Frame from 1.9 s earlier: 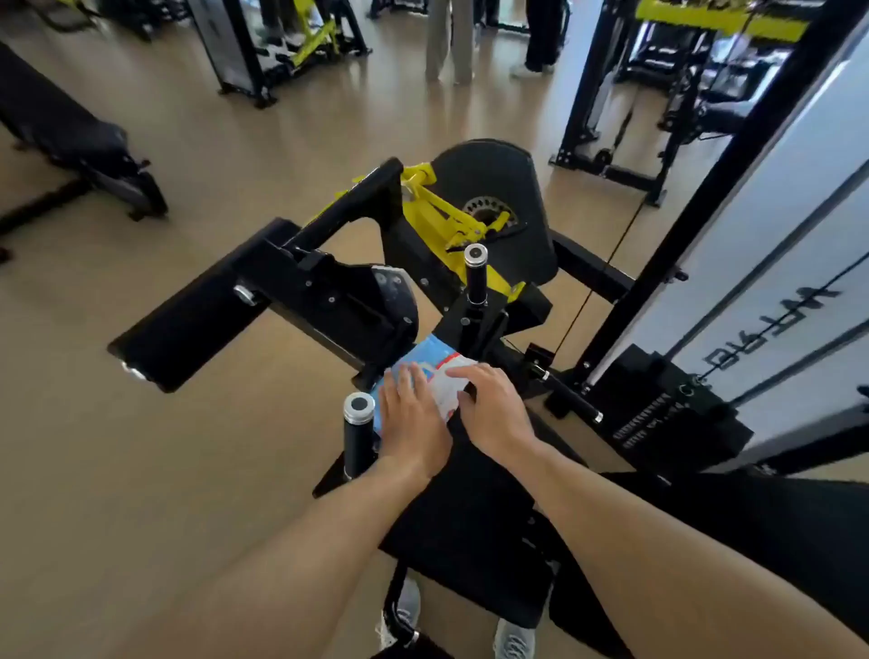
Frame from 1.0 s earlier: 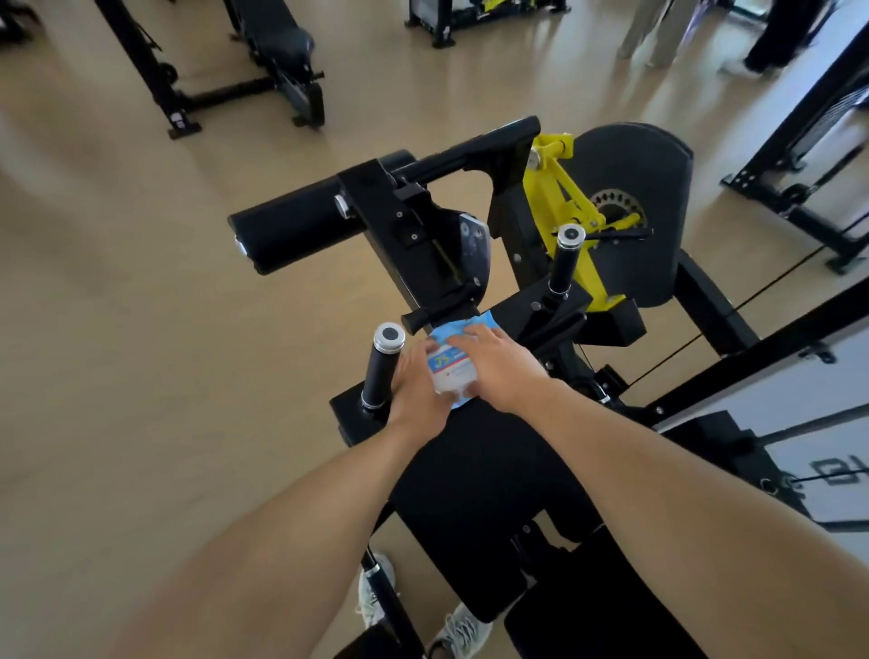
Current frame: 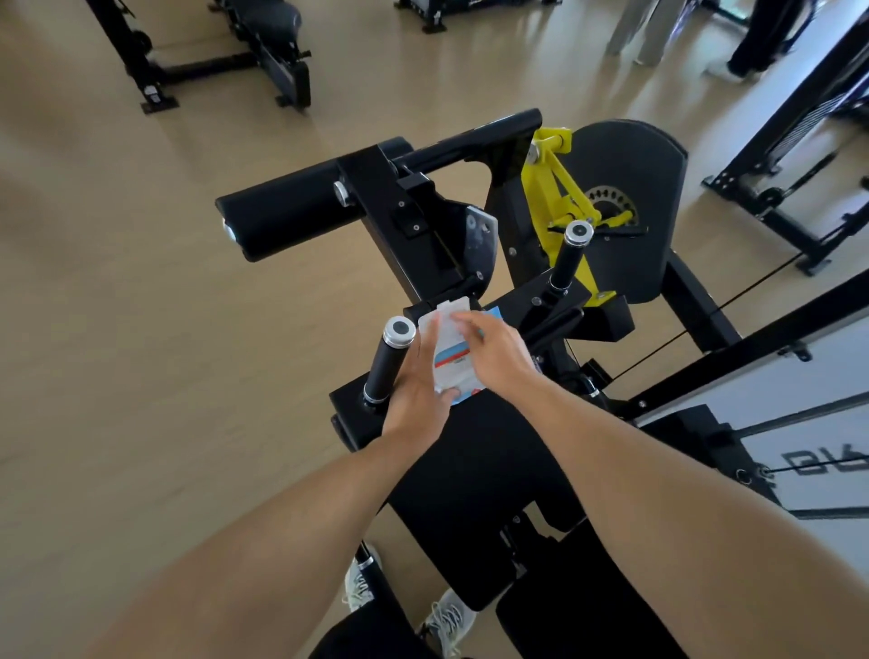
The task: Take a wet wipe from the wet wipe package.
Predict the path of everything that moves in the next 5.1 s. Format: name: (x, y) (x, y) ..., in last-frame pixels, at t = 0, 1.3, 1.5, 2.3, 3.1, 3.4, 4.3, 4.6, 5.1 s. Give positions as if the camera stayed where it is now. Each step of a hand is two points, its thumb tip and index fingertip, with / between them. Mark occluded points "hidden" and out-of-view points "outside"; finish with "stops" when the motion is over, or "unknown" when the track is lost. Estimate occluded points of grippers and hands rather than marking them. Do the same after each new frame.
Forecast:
left hand: (456, 384)/(430, 314) (461, 369)/(431, 328) (460, 367)/(428, 324) (462, 383)/(448, 349) (459, 377)/(445, 355) (449, 371)/(429, 340) (460, 382)/(435, 335) (462, 369)/(445, 340) (444, 363)/(439, 343)
right hand: (467, 321)/(455, 316) (475, 347)/(477, 346) (479, 349)/(476, 352) (463, 357)/(463, 360) (450, 351)/(452, 362) (458, 360)/(459, 351) (459, 334)/(456, 341) (463, 345)/(453, 338) (449, 350)/(452, 354)

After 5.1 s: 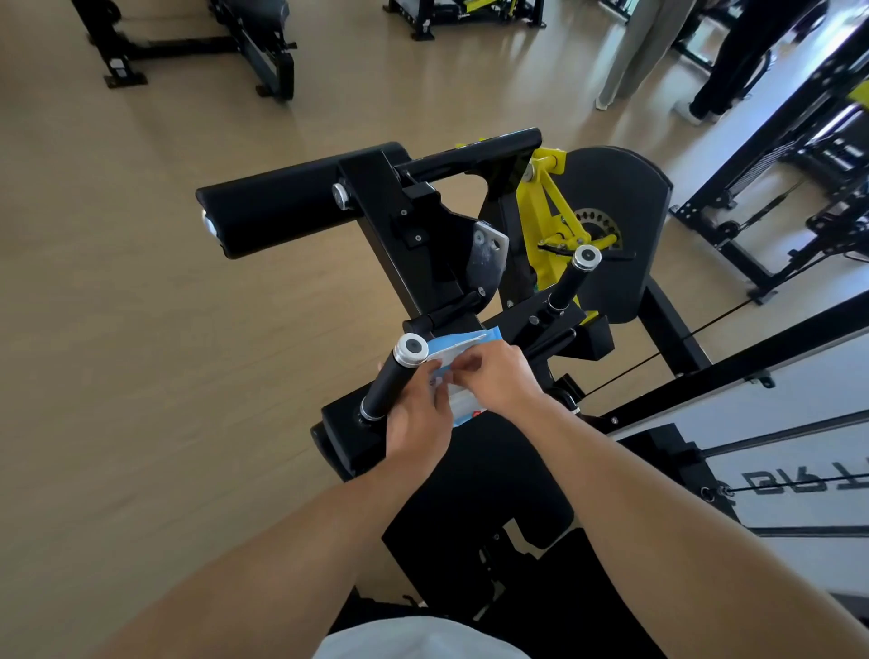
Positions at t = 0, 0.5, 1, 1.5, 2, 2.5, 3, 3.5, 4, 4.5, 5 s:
white wet wipe: hidden hidden hidden hidden hidden hidden hidden hidden (464, 362) (474, 396) (468, 396)
right hand: (449, 367)/(451, 371) (466, 373)/(458, 379) (466, 373)/(455, 382) (463, 365)/(460, 380) (463, 361)/(454, 373) (451, 368)/(454, 374) (450, 354)/(467, 351) (453, 344)/(477, 328) (476, 331)/(477, 341) (460, 376)/(474, 368) (460, 364)/(471, 369)

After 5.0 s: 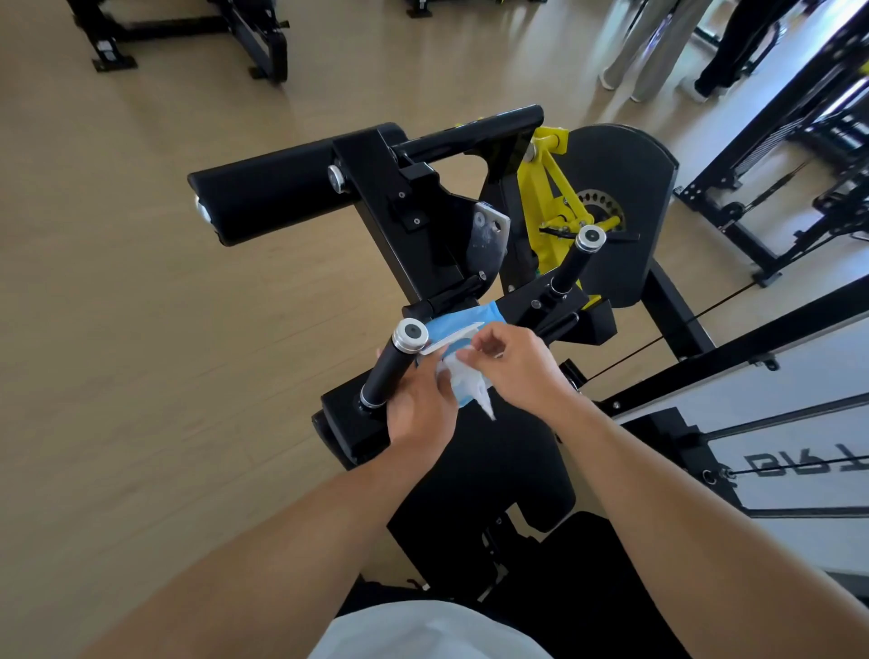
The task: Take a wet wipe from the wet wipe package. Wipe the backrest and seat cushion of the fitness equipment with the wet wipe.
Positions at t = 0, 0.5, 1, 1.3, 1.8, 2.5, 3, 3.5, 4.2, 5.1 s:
white wet wipe: (470, 382) (485, 346) (512, 272) (541, 312) (507, 396) (506, 405) (505, 411) (506, 409) (517, 423) (581, 535)
left hand: (442, 369)/(439, 352) (444, 373)/(445, 349) (455, 367)/(457, 367) (457, 373)/(450, 350) (463, 379)/(437, 335) (454, 377)/(433, 341) (450, 377)/(433, 338) (446, 380)/(451, 354) (466, 377)/(452, 359) (576, 509)/(576, 524)
right hand: (461, 349)/(472, 354) (508, 287)/(515, 301) (565, 227)/(565, 245) (527, 263)/(538, 272) (463, 322)/(479, 299) (457, 351)/(488, 328) (461, 352)/(480, 355) (494, 357)/(490, 349) (479, 354)/(518, 347) (654, 501)/(625, 479)

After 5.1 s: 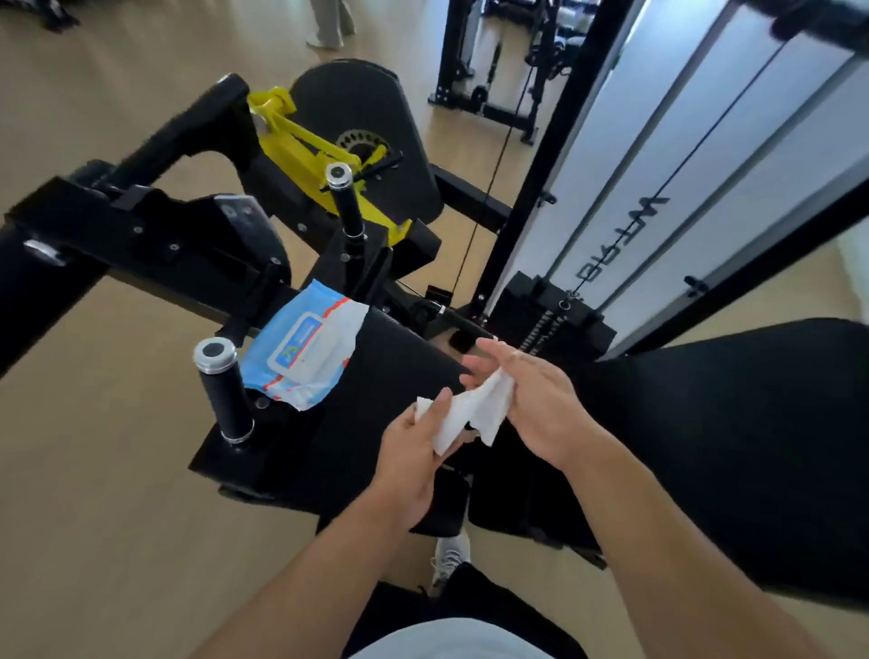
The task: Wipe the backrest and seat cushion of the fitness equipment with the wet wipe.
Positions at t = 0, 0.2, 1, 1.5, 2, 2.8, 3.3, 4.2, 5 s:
white wet wipe: (470, 409) (503, 418) (662, 544) (829, 577) (860, 553) (867, 530) outside outside outside
left hand: (452, 394)/(464, 404) (481, 402)/(486, 407) (598, 485)/(597, 492) (804, 608)/(763, 559) (776, 510)/(771, 528) (830, 523)/(800, 522) outside outside outside
right hand: (500, 348)/(476, 348) (555, 379)/(525, 396) (726, 588)/(723, 558) (868, 555)/(850, 543) outside outside outside outside outside

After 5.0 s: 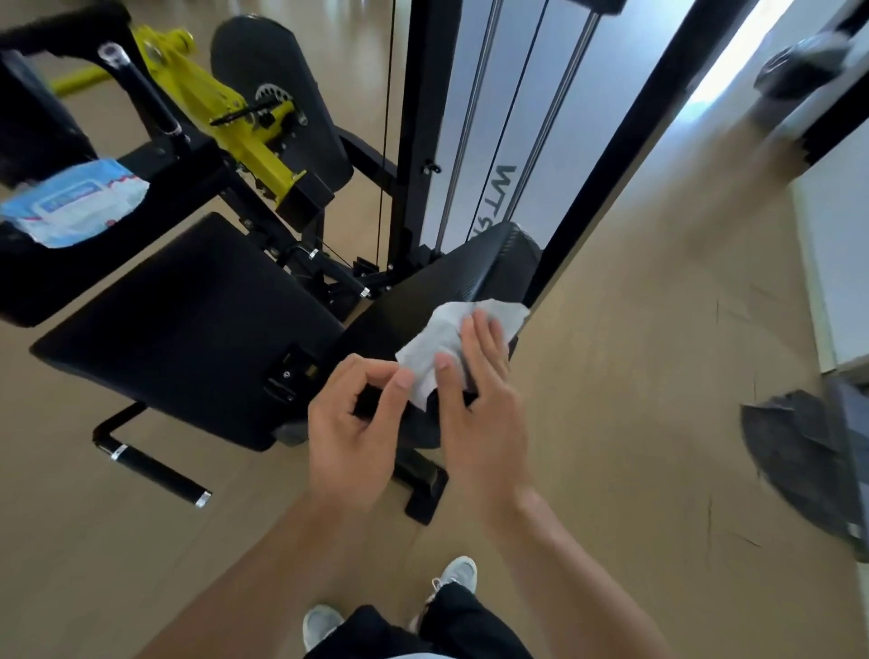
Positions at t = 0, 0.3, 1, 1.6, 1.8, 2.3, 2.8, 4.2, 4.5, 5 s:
white wet wipe: (454, 341) (493, 258) (504, 303) (470, 347) (490, 310) (418, 404) (406, 377) (413, 340) (419, 329) (439, 286)
left hand: (399, 370)/(408, 382) (441, 318)/(438, 311) (408, 313)/(416, 303) (363, 422)/(335, 401) (385, 451)/(345, 430) (349, 450)/(344, 417) (338, 346)/(362, 332) (373, 345)/(383, 331) stops
right hand: (442, 351)/(469, 310) (510, 278)/(503, 239) (502, 309)/(494, 268) (469, 369)/(445, 329) (484, 327)/(463, 289) (385, 408)/(391, 413) (409, 367)/(388, 368) (410, 341)/(408, 347) (418, 324)/(416, 337) (420, 297)/(429, 280)

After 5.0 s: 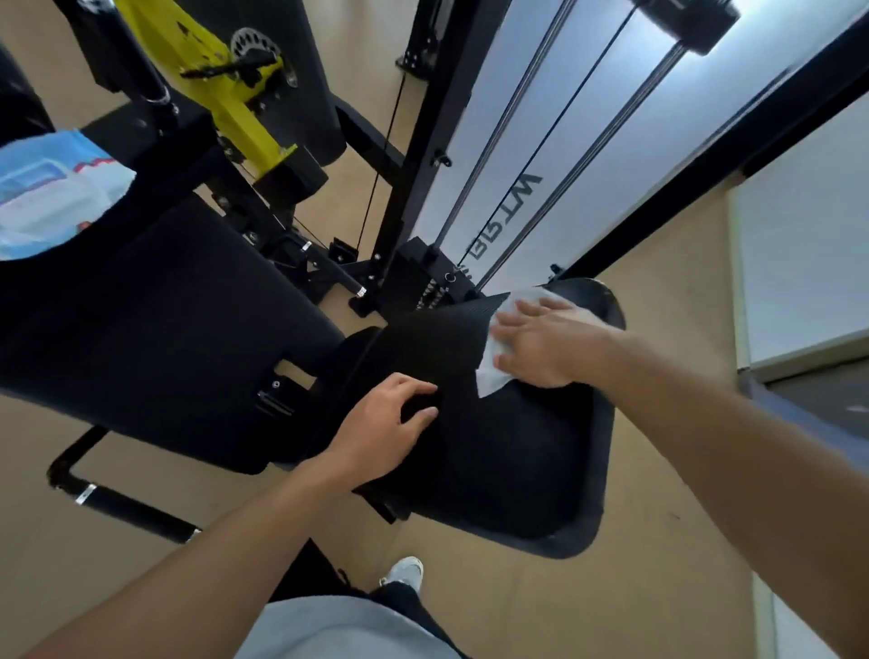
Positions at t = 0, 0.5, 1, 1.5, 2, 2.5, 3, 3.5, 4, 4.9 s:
white wet wipe: (511, 338) (509, 332) (455, 398) (412, 448) (404, 381) (520, 362) (537, 433) (506, 478) (429, 448) (452, 333)
left hand: (436, 406)/(437, 385) (413, 420)/(418, 385) (389, 413)/(395, 387) (382, 418)/(385, 395) (358, 441)/(363, 419) (420, 436)/(428, 400) (424, 482)/(428, 410) (415, 545)/(407, 453) (366, 540)/(368, 486) (314, 436)/(330, 404)
right hand: (495, 354)/(492, 326) (493, 334)/(494, 303) (444, 406)/(433, 368) (413, 462)/(394, 437) (394, 397)/(393, 368) (497, 376)/(505, 340) (527, 453)/(542, 410) (485, 546)/(489, 490) (389, 472)/(413, 413) (432, 340)/(445, 309)

